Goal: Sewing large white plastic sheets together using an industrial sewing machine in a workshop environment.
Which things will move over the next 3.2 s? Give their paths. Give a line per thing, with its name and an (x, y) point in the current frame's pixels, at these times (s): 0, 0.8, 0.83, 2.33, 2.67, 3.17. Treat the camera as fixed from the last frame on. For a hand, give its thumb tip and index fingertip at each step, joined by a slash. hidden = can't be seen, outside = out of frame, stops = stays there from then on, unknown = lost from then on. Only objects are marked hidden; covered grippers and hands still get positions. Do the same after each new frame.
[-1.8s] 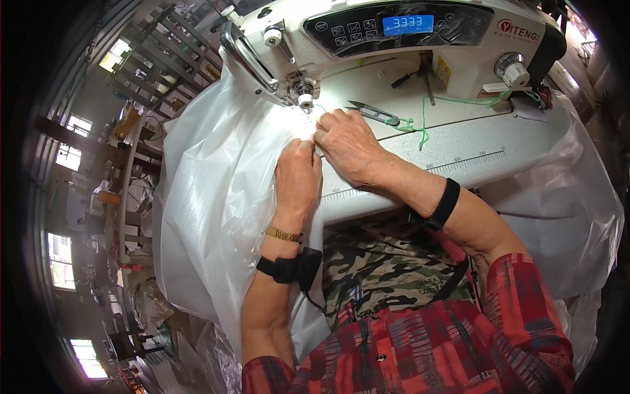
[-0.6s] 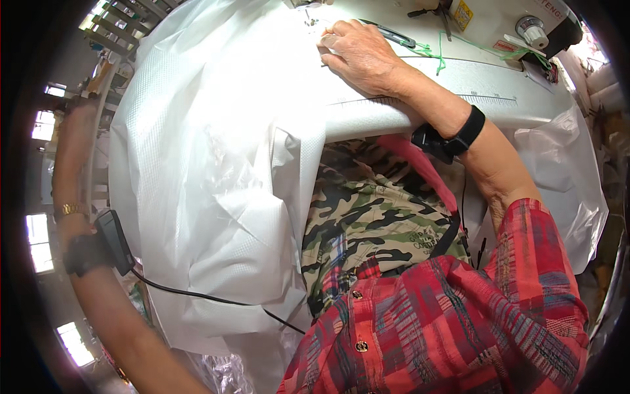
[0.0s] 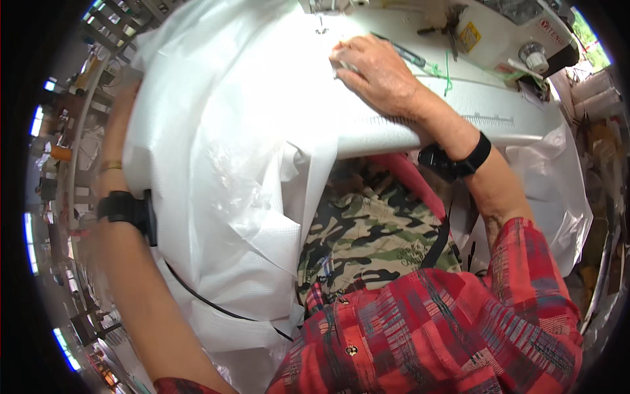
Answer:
white woven plastic sack with clear liner: (231, 163) (188, 180) (185, 184) (181, 209) (197, 214) (188, 215)
left hand: (139, 92)/(143, 90) (130, 253)/(129, 255) (126, 259)/(125, 261) (278, 299)/(279, 293) (286, 338)/(282, 318) (244, 286)/(233, 282)
right hand: (340, 71)/(336, 60) (305, 71)/(302, 69) (305, 72)/(301, 69) (281, 219)/(284, 218) (276, 215)/(281, 211) (291, 247)/(290, 241)

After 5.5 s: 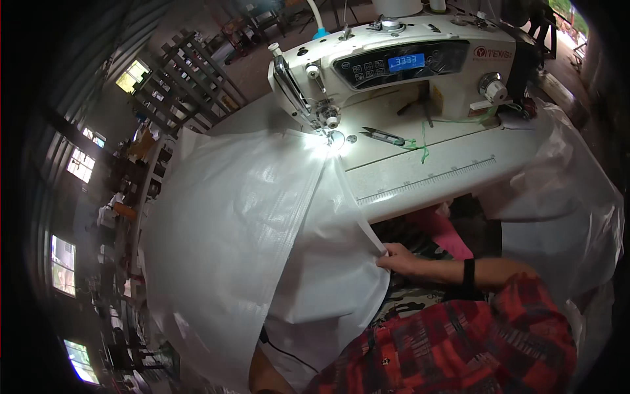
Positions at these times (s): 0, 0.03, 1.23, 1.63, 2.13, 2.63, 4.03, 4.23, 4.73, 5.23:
white woven plastic sack with clear liner: (256, 241) (256, 243) (253, 250) (265, 252) (262, 252) (265, 250) stops
left hand: (235, 291)/(239, 284) (234, 291)/(240, 283) (273, 258)/(282, 226) (305, 306)/(297, 303) (321, 292)/(320, 277) (267, 240)/(266, 217) (322, 252)/(343, 248) (340, 256)/(344, 249) (329, 254)/(332, 250) (324, 252)/(330, 252)
right hand: (371, 270)/(367, 270) (372, 272)/(367, 273) (317, 236)/(302, 238) (384, 310)/(393, 318) (352, 244)/(336, 230) (369, 287)/(377, 277) (347, 303)/(345, 298) (352, 305)/(346, 301) (336, 256)/(337, 268) (337, 259)/(335, 268)

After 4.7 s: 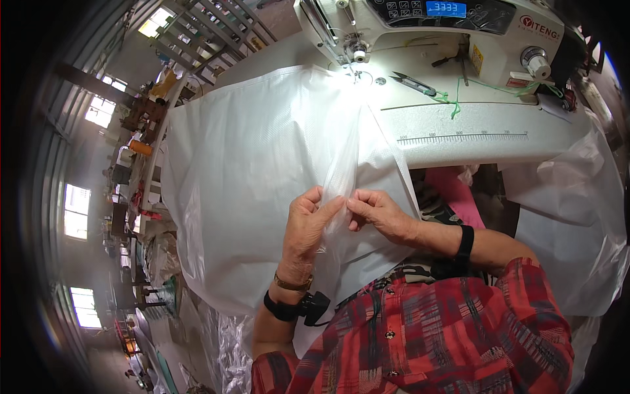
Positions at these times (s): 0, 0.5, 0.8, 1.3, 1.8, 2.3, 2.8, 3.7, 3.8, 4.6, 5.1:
white woven plastic sack with clear liner: (271, 185) (275, 183) (270, 185) (272, 186) (262, 185) (263, 180) (255, 174) (251, 182) (251, 183) (258, 186) (262, 186)
left hand: (338, 196)/(343, 193) (334, 193)/(340, 194) (339, 195)/(340, 201) (356, 200)/(346, 212) (353, 199)/(351, 206) (329, 200)/(320, 211) (320, 217)/(322, 217) (332, 219)/(328, 221) (332, 220)/(329, 220) (336, 227)/(332, 194) (345, 221)/(338, 190)
right hand: (346, 200)/(345, 214) (347, 204)/(344, 214) (353, 201)/(352, 200) (405, 197)/(412, 193) (356, 228)/(365, 223) (366, 193)/(366, 192) (301, 237)/(301, 234) (362, 141)/(349, 141) (368, 130)/(359, 126) (366, 90)/(363, 91) (364, 97)/(360, 93)

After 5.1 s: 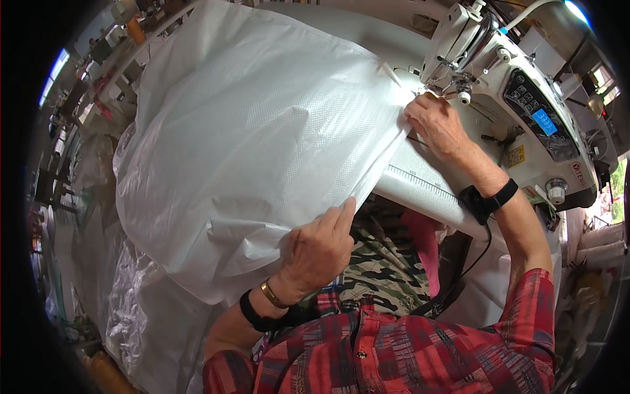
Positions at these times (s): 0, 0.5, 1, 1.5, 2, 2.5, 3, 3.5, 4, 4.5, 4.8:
left hand: (340, 235)/(352, 200) (354, 225)/(352, 207) (340, 209)/(347, 195) (335, 220)/(344, 190) (383, 238)/(392, 226) (377, 238)/(384, 226) (371, 240)/(384, 219) (378, 230)/(387, 211) (382, 212)/(389, 198) (375, 208)/(382, 194) (377, 209)/(373, 206)
right hand: (412, 121)/(411, 115) (382, 190)/(373, 182) (409, 128)/(407, 125) (413, 122)/(410, 120) (421, 128)/(416, 121) (413, 134)/(424, 120) (411, 134)/(418, 116) (413, 127)/(415, 120) (412, 121)/(415, 121) (402, 144)/(410, 129) (329, 225)/(325, 215)

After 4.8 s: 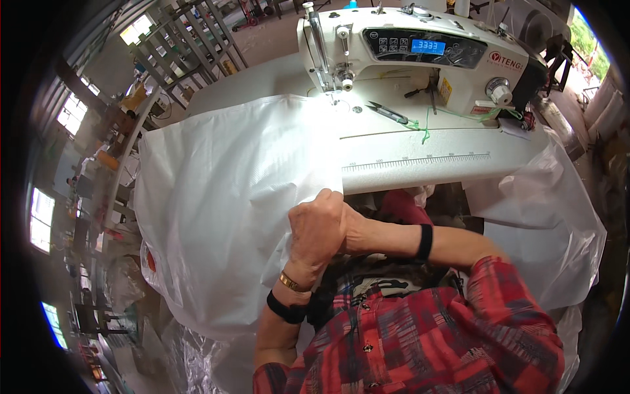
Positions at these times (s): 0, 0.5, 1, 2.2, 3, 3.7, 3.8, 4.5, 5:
white woven plastic sack with clear liner: (238, 202) (237, 188) (232, 183) (241, 222) (245, 216) (264, 213) (260, 213) (261, 207) (265, 223)
left hand: (341, 207)/(336, 207) (333, 180)/(329, 184) (335, 140)/(330, 137) (272, 174)/(257, 154) (271, 174)/(255, 154) (277, 182)/(255, 161) (287, 198)/(259, 170) (210, 216)/(203, 237) (268, 254)/(260, 258)
right hand: (321, 240)/(314, 234) (335, 153)/(335, 145) (337, 140)/(333, 129) (335, 259)/(330, 248) (334, 262)/(331, 257) (400, 247)/(400, 240) (372, 234)/(366, 224) (255, 270)/(239, 257) (328, 253)/(330, 246)

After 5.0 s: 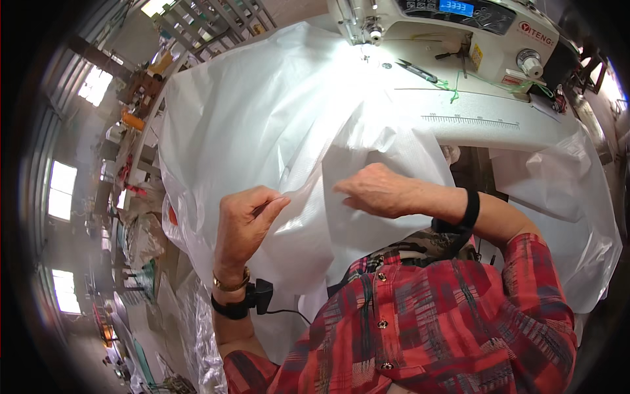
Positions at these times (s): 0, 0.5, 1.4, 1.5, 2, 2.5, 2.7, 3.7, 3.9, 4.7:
white woven plastic sack with clear liner: (285, 167) (288, 173) (298, 156) (298, 158) (296, 154) (289, 161) (288, 167) (276, 174) (276, 172) (253, 127)
left hand: (285, 196)/(277, 201) (318, 221)/(317, 226) (348, 228)/(355, 227) (349, 225)/(355, 228) (310, 214)/(309, 211) (346, 223)/(342, 227) (351, 218)/(346, 222) (385, 224)/(381, 225) (381, 223)/(377, 227) (280, 186)/(284, 180)
right hand: (347, 205)/(351, 200) (379, 259)/(384, 251) (356, 272)/(362, 264) (352, 274)/(357, 265) (313, 211)/(311, 200) (413, 177)/(417, 166) (439, 184)/(443, 184) (394, 236)/(405, 231) (386, 246)/(393, 241) (255, 241)/(242, 238)

